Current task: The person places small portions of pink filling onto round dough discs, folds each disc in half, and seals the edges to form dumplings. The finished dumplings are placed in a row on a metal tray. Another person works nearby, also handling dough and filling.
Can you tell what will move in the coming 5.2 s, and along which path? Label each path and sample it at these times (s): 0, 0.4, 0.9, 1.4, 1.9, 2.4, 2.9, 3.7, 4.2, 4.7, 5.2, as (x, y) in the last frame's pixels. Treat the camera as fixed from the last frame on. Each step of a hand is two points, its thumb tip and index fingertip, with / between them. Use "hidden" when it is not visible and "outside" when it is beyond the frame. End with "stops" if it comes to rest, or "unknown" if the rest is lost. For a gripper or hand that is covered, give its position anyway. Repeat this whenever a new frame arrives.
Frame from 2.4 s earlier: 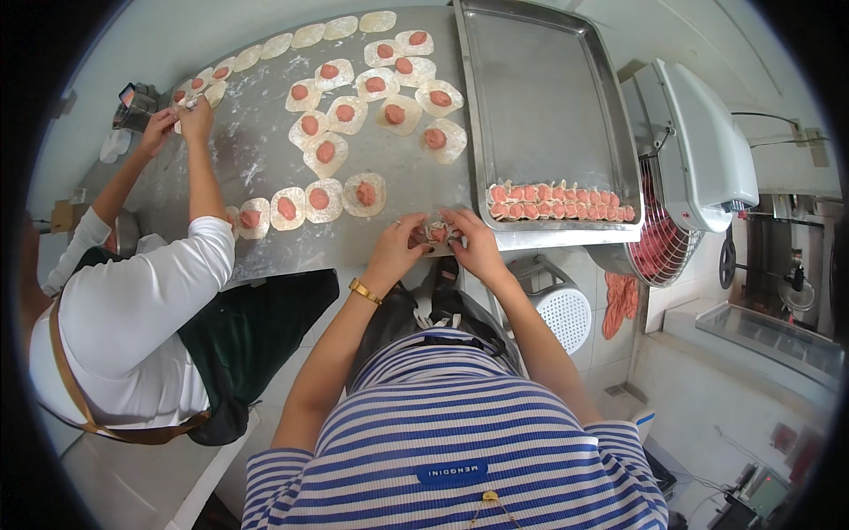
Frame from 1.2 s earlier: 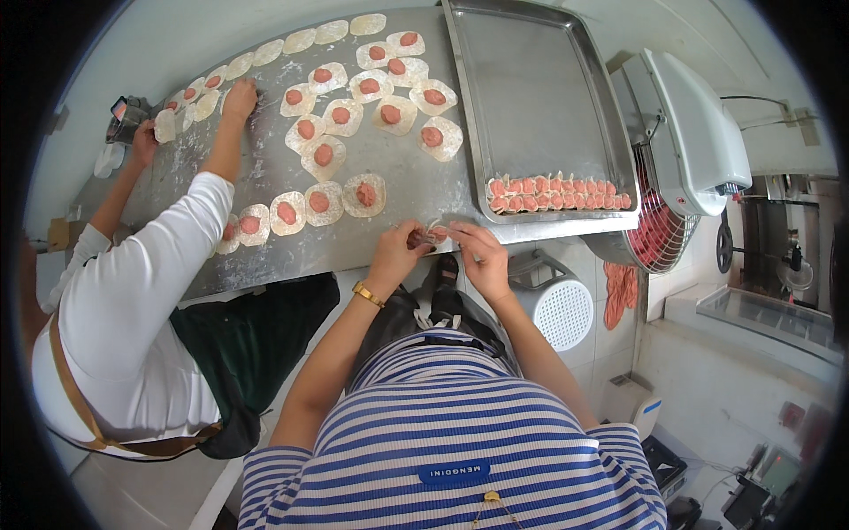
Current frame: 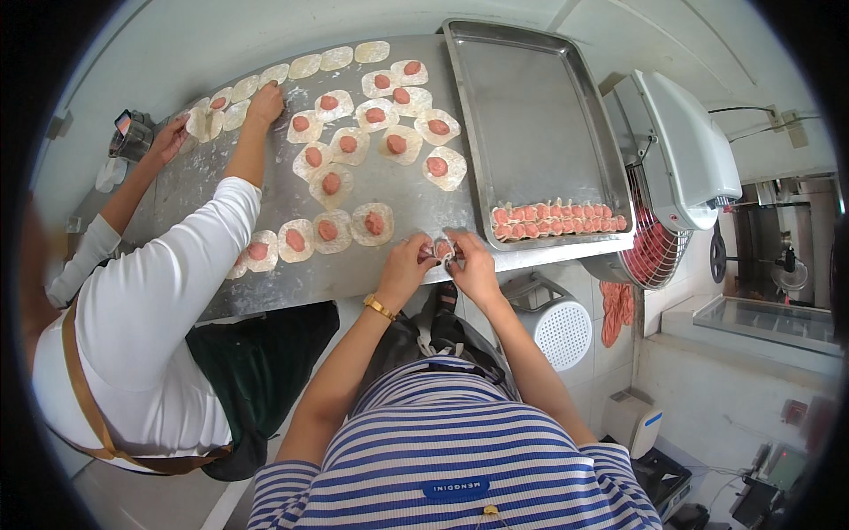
dumpling with pink filling: (443, 249) (452, 253) (625, 202) (608, 208) (608, 211) (604, 212) (607, 211) stops
dough disc with pink filling: (440, 167) (440, 167) (440, 167) (440, 167) (440, 167) (440, 167) (440, 167) (440, 169) (442, 201) (436, 213) (425, 245)
left hand: (433, 259)/(428, 246) (421, 243)/(421, 234) (412, 193)/(397, 190) (407, 194)/(395, 193) (402, 194)/(392, 191) (403, 193)/(392, 192) (409, 190)/(398, 191) (413, 189)/(403, 190) (415, 220)/(405, 220) (403, 221)/(403, 219) (401, 261)/(392, 240)
right hand: (452, 260)/(447, 235) (451, 267)/(447, 244) (619, 211)/(614, 195) (609, 212)/(599, 204) (613, 216)/(600, 206) (604, 208)/(594, 205) (609, 210)/(597, 203) (612, 201)/(602, 196) (604, 209)/(595, 206) (602, 189)/(594, 173) (439, 242)/(432, 239)

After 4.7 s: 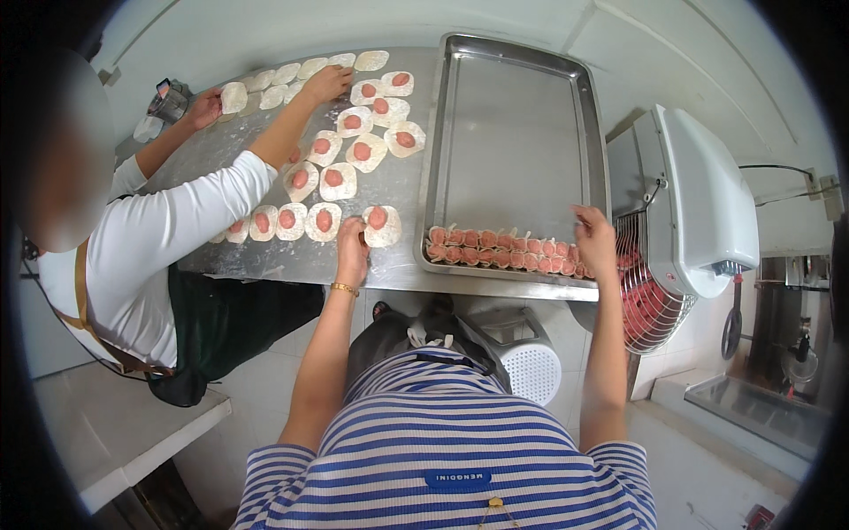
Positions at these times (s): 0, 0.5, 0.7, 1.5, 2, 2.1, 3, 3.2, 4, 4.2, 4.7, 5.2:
dough disc with pink filling: (379, 221) (355, 248) (365, 264) (365, 259) (372, 267) (372, 267) (372, 272) (370, 266) (377, 269) (380, 269) (379, 267) (512, 232)
left hand: (362, 225)/(363, 222) (343, 260)/(342, 239) (350, 272)/(354, 252) (365, 267)/(359, 265) (368, 277)/(365, 270) (371, 277)/(366, 270) (377, 280)/(370, 268) (375, 279)/(368, 268) (378, 276)/(375, 263) (379, 277)/(376, 264) (376, 273)/(373, 259) (349, 270)/(349, 263)
right hand: (578, 227)/(571, 208) (383, 250)/(380, 246) (389, 261)/(387, 255) (385, 271)/(385, 253) (390, 276)/(382, 257) (393, 276)/(383, 258) (387, 269)/(378, 260) (387, 269)/(379, 259) (396, 274)/(386, 259) (398, 273)/(388, 258) (393, 275)/(381, 257) (516, 245)/(511, 225)

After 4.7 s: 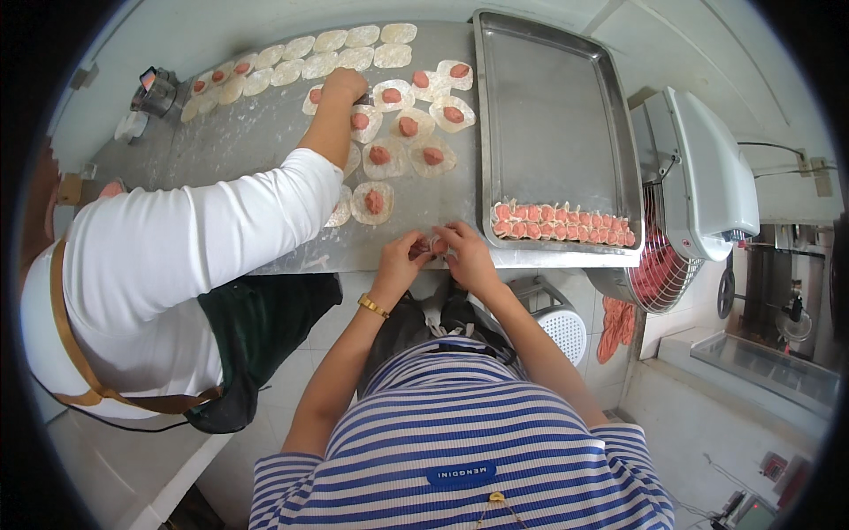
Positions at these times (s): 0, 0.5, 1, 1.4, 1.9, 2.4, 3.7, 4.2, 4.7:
dough disc with pink filling: (438, 246) (578, 206) (624, 209) (628, 217) (630, 223) stops
left hand: (428, 253)/(424, 239) (394, 253)/(394, 245) (390, 255)/(388, 247) (392, 257)/(388, 250) (392, 255)/(388, 249) (385, 248)/(383, 245) (611, 210)/(611, 209) (611, 195)/(609, 193) (502, 165)/(502, 167)
right hand: (448, 254)/(436, 237) (570, 218)/(566, 200) (617, 215)/(613, 210) (620, 223)/(615, 215) (623, 227)/(619, 221) (615, 224)/(610, 222) (627, 325)/(633, 308) (622, 308)/(629, 292) (622, 221)/(612, 208)

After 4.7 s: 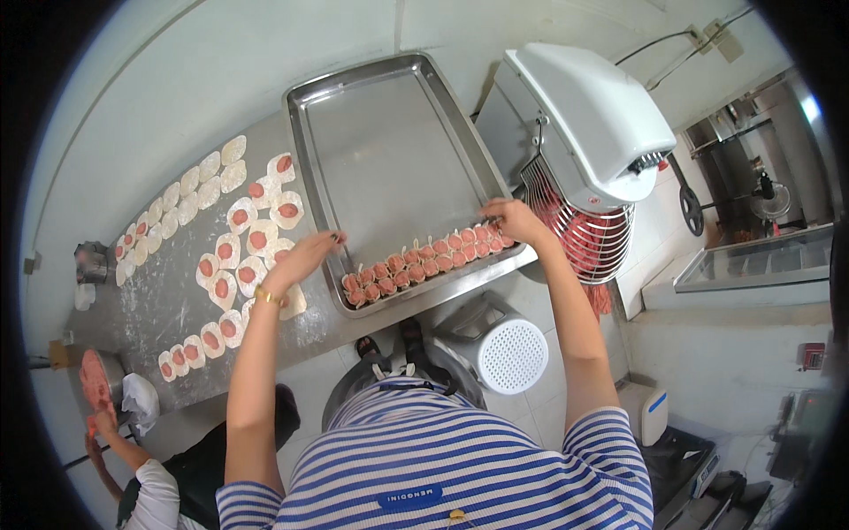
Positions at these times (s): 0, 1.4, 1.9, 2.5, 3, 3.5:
left hand: (333, 241)/(342, 239) (375, 321)/(371, 261) (373, 319)/(365, 256) (391, 322)/(395, 286) (521, 391)/(534, 382) (600, 408)/(608, 404)
right hand: (499, 221)/(483, 212) (448, 237)/(426, 232) (425, 245)/(405, 232) (535, 364)/(536, 363) outside (612, 508)/(613, 505)

